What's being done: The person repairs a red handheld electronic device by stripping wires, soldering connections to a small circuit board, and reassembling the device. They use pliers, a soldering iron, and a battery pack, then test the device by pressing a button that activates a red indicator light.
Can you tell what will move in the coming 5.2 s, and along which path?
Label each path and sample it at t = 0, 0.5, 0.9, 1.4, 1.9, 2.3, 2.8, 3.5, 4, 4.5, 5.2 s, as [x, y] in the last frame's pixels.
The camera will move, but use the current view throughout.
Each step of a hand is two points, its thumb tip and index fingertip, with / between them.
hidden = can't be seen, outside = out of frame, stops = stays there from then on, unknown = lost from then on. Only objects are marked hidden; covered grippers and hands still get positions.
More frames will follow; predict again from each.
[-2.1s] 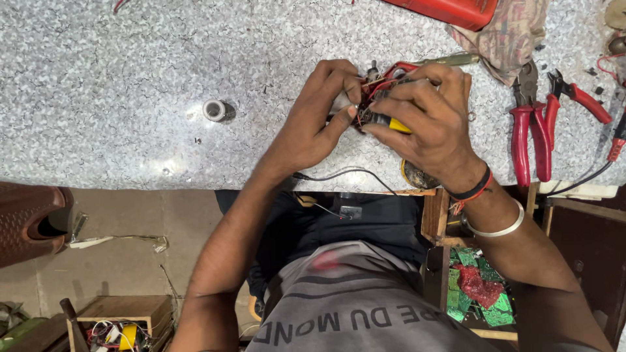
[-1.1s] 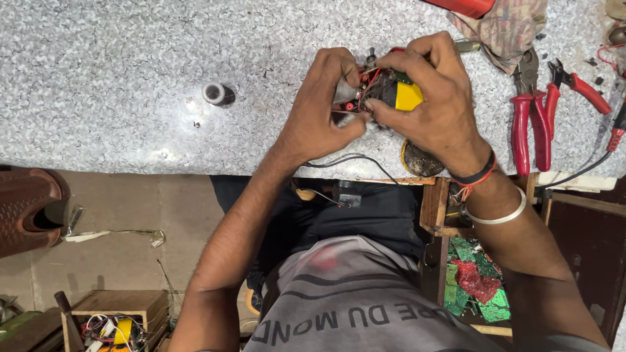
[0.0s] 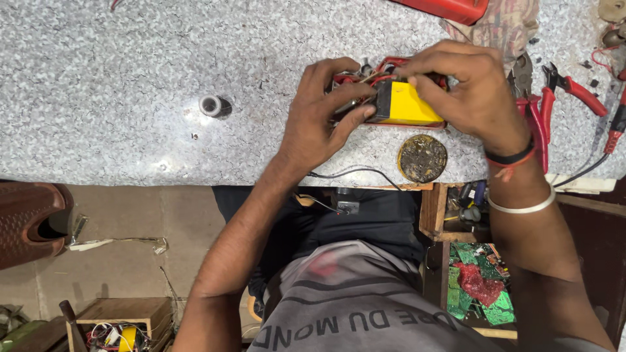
red flashlight body with yellow battery: [389, 100] [390, 102] [387, 122] [382, 129] [385, 127] [387, 127] [385, 124] stops
left hand: [372, 112]/[371, 87] [377, 132]/[371, 87] [351, 138]/[362, 109] [342, 137]/[358, 114] [343, 136]/[370, 110] [344, 132]/[372, 103] [347, 134]/[368, 106] [350, 133]/[374, 111] [349, 136]/[367, 111] [361, 145]/[369, 105] [360, 144]/[367, 102]
right hand: [419, 79]/[408, 73] [418, 96]/[410, 78] [412, 120]/[410, 106] [406, 126]/[394, 103] [398, 121]/[378, 103] [405, 124]/[388, 102] [406, 114]/[403, 101] [375, 98]/[365, 87] [378, 92]/[368, 81] [373, 86]/[366, 77] [371, 85]/[364, 77]

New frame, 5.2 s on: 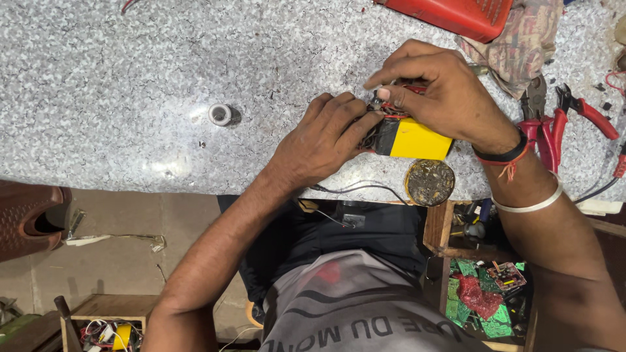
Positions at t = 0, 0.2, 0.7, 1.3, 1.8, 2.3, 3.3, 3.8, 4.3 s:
red flashlight body with yellow battery: [396, 132] [397, 126] [389, 119] [381, 118] [383, 115] [383, 115] [385, 113] [391, 128] [391, 129]
left hand: [368, 154]/[378, 112] [369, 153]/[377, 108] [361, 151]/[339, 56] [347, 145]/[342, 80] [346, 140]/[345, 82] [345, 145]/[345, 84] [333, 130]/[343, 95] [331, 140]/[342, 104] [328, 141]/[341, 109]
right hand: [383, 95]/[376, 87] [388, 88]/[378, 80] [395, 92]/[390, 77] [356, 136]/[347, 82] [364, 129]/[355, 91] [362, 122]/[354, 96] [371, 144]/[370, 134] [411, 85]/[411, 73] [384, 93]/[374, 83]

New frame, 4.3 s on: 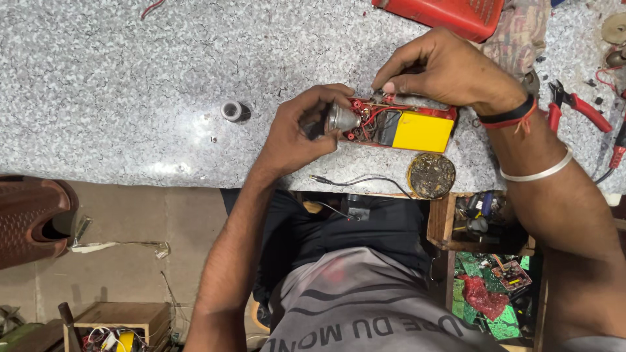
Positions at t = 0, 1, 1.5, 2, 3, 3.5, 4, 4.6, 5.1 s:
red flashlight body with yellow battery: [393, 125] [392, 124] [393, 120] [392, 116] [392, 109] [389, 109] [386, 110] [383, 114] [374, 96]
red plastic casing cover: [440, 12] [440, 12] [453, 9] [467, 6] [390, 117] [388, 116] [389, 114] [385, 98] [372, 80]
left hand: [333, 138]/[345, 107] [331, 137]/[346, 105] [334, 132]/[346, 98] [345, 131]/[347, 88] [342, 142]/[340, 78] [348, 145]/[345, 85] [337, 149]/[337, 98] [366, 155]/[351, 102] [367, 130]/[349, 72]

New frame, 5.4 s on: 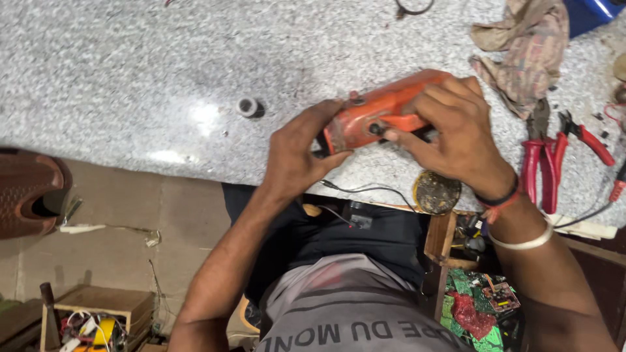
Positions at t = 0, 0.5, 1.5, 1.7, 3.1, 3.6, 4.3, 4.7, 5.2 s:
red flashlight body with yellow battery: [391, 110] [434, 108] [347, 89] [333, 81] [349, 81] [348, 83] [348, 86] [355, 92] [365, 109]
red plastic casing cover: [389, 100] [436, 94] [346, 77] [333, 74] [349, 74] [347, 78] [348, 80] [356, 84] [368, 105]
thin black charging cable: [372, 189] [372, 189] [372, 189] [345, 190] [408, 195] [380, 166] stops
left hand: [351, 156]/[338, 101] [434, 157]/[418, 104] [365, 155]/[353, 136] [340, 151]/[320, 114] [340, 155]/[325, 97] [343, 153]/[319, 93] [344, 156]/[319, 95] [337, 160]/[325, 96] [309, 156]/[328, 100]
right hand: [388, 134]/[411, 118] [465, 131]/[472, 129] [384, 139]/[387, 113] [344, 194]/[348, 173] [362, 120]/[346, 103] [372, 123]/[376, 110] [366, 131]/[373, 118] [365, 135]/[379, 115] [379, 152]/[380, 133]

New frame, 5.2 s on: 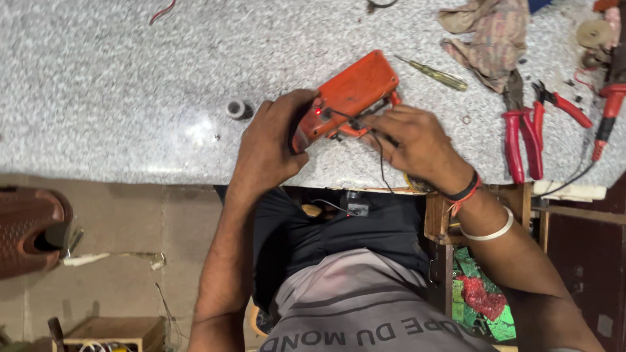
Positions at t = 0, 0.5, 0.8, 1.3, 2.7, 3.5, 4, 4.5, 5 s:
red flashlight body with yellow battery: [347, 100] [346, 107] [338, 104] [352, 113] [359, 101] [348, 110] [340, 115] [341, 113] [341, 104]
red plastic casing cover: [349, 96] [347, 103] [340, 101] [354, 110] [360, 98] [349, 108] [342, 112] [343, 110] [343, 101]
clear yellowish tester screwdriver: [434, 74] [426, 69] [477, 49] [456, 67] [484, 74] [470, 81] [492, 107] [435, 114] [426, 72]
left hand: [300, 151]/[310, 95] [318, 152]/[302, 96] [310, 149]/[300, 95] [312, 154]/[314, 104] [320, 150]/[320, 94] [313, 150]/[304, 103] [308, 152]/[299, 105] [306, 150]/[300, 102] [313, 146]/[298, 94]
right hand: [366, 140]/[365, 121] [438, 79]/[453, 60] [470, 55]/[475, 45] [453, 76]/[460, 67] [478, 74]/[490, 71] [464, 85]/[473, 76] [471, 110]/[539, 79] [427, 121]/[443, 95] [400, 91]/[404, 39]

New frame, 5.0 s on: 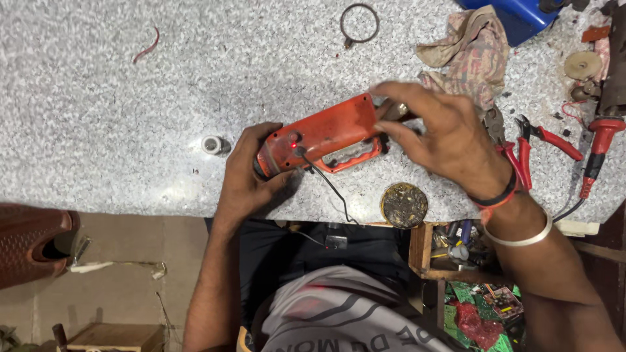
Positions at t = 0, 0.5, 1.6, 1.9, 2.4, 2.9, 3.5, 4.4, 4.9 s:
clear yellowish tester screwdriver: [393, 113] [394, 121] [393, 150] [405, 134] [391, 113] [400, 112] [398, 111] [404, 111] [407, 108]
right hand: [373, 127]/[371, 82] [379, 126]/[387, 56] [379, 149]/[388, 115] [382, 145]/[391, 97] [370, 136]/[369, 82] [382, 130]/[382, 72] [385, 125]/[378, 70] [385, 124]/[397, 68] [379, 115]/[403, 62]

